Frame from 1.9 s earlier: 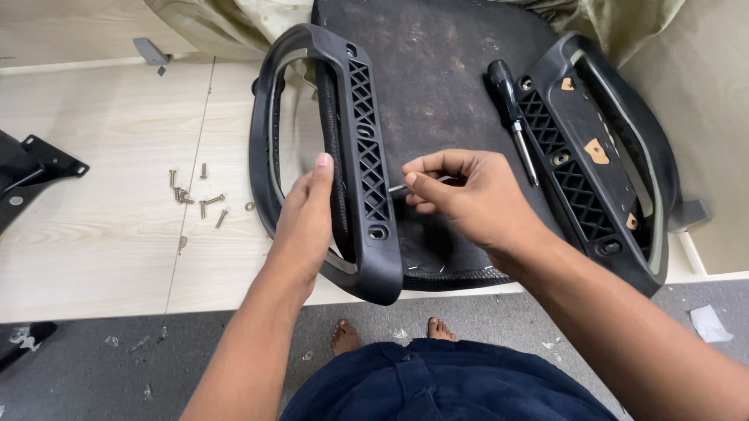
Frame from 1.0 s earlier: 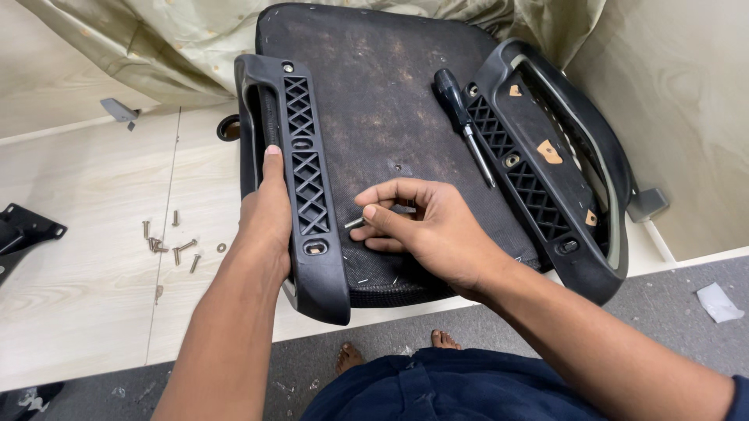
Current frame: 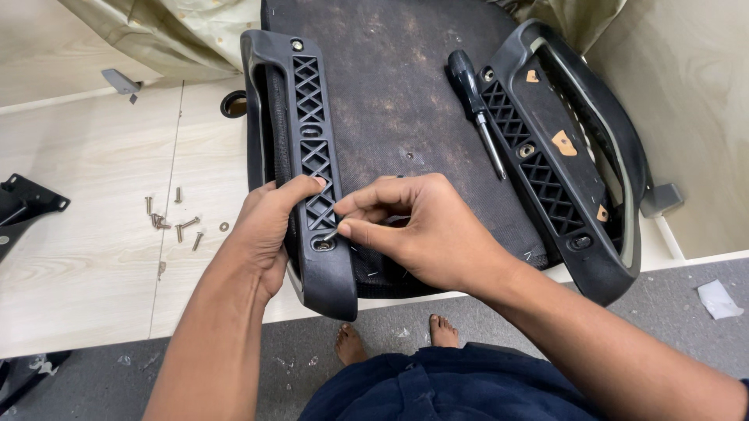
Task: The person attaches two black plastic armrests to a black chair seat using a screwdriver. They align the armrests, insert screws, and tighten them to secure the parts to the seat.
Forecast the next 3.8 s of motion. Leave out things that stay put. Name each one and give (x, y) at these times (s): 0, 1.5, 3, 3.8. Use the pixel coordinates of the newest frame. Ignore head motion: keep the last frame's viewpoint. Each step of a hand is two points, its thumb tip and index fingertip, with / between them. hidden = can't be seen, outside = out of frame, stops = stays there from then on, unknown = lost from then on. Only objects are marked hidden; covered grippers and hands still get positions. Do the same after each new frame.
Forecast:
right hand: (343, 228)/(334, 213) (324, 245)/(343, 235) (325, 244)/(335, 229) (314, 242)/(336, 214)

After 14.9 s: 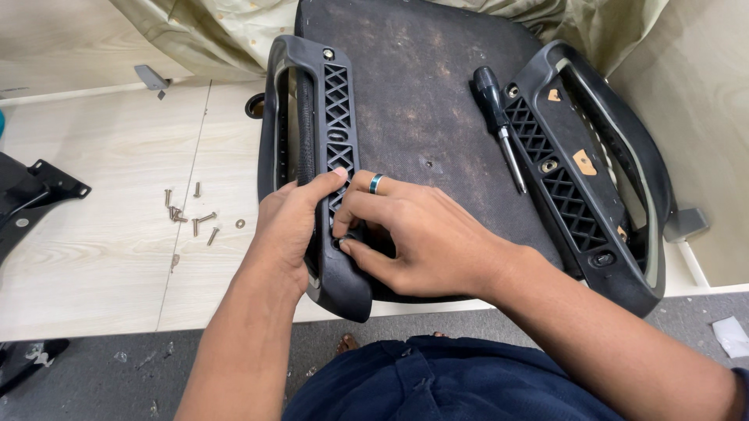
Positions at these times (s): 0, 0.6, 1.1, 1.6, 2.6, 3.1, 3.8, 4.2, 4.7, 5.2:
black plastic armrest: (325, 154) (325, 154) (324, 153) (324, 153) (323, 155) (324, 154) (325, 156) (326, 158) (327, 166) (324, 169)
silver screw: (342, 241) (341, 239) (341, 238) (342, 240) (342, 243) (343, 243) (344, 244) (344, 245) (344, 257) (344, 257)
left hand: (338, 172)/(344, 180) (340, 171)/(344, 181) (339, 170)/(343, 181) (339, 172)/(342, 185) (338, 172)/(342, 181) (340, 174)/(344, 184) (341, 175)/(346, 187) (343, 177)/(349, 187) (344, 181)/(353, 203) (291, 194)/(307, 201)
right hand: (351, 253)/(351, 237) (347, 247)/(357, 234) (350, 249)/(359, 230) (354, 252)/(348, 238) (355, 250)/(349, 237) (346, 249)/(358, 236) (359, 251)/(356, 238) (356, 244)/(356, 236) (353, 232)/(351, 218) (295, 231)/(290, 218)

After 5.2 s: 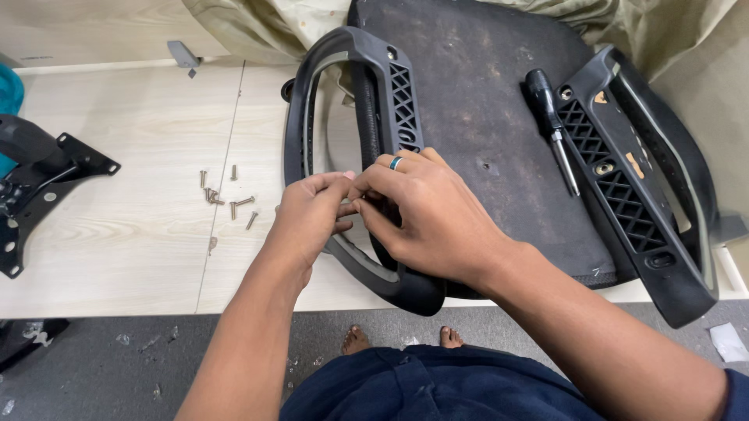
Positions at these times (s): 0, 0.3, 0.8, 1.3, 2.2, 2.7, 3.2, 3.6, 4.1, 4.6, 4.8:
silver screw: hidden hidden hidden hidden (212, 197) (216, 197) (210, 196) (208, 194) (225, 183) (240, 173) (243, 166)
left hand: (349, 175)/(359, 183) (301, 193)/(307, 189) (259, 222)/(259, 215) (243, 216)/(239, 212) (220, 205)/(204, 197) (222, 203)/(216, 197) (219, 196)/(218, 195) (209, 199)/(209, 191) (235, 184)/(231, 182) (243, 181)/(238, 179) (238, 174)/(238, 172)
right hand: (366, 210)/(361, 198) (315, 231)/(315, 220) (278, 231)/(293, 233) (287, 228)/(301, 232) (289, 221)/(301, 228) (288, 225)/(301, 229) (291, 225)/(302, 231) (289, 223)/(301, 230) (289, 220)/(302, 229) stops

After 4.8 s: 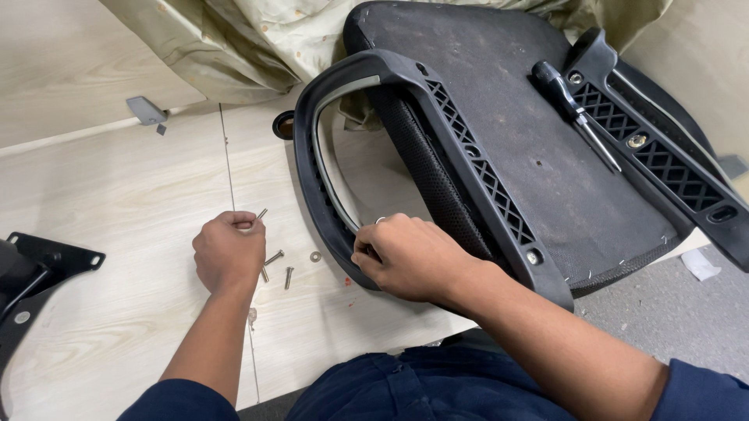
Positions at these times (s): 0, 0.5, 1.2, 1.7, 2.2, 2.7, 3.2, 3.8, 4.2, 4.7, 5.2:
black plastic armrest: (467, 167) (467, 167) (467, 167) (467, 167) (495, 167) (490, 163) (487, 161) (483, 164) (485, 160) (496, 142) (494, 143)
silver screw: (260, 216) (321, 180) (420, 155) (477, 143) (487, 145) (496, 146) hidden hidden hidden (517, 129) (508, 117)
left hand: (257, 227)/(255, 225) (322, 189)/(318, 193) (404, 148)/(406, 164) (418, 130)/(387, 147) (475, 147)/(451, 173) (500, 162)/(476, 179) (495, 163)/(472, 179) (487, 173)/(474, 184) (487, 171)/(475, 179) (495, 153)/(477, 165) (495, 159)/(475, 171)
right hand: (360, 260)/(368, 262) (359, 223)/(349, 186) (416, 176)/(402, 129) (483, 132)/(473, 114) (500, 140)/(486, 123) (501, 144)/(491, 130) (504, 152)/(489, 135) (505, 157)/(493, 136) (509, 156)/(495, 134) (527, 124)/(519, 92) (514, 112)/(508, 79)

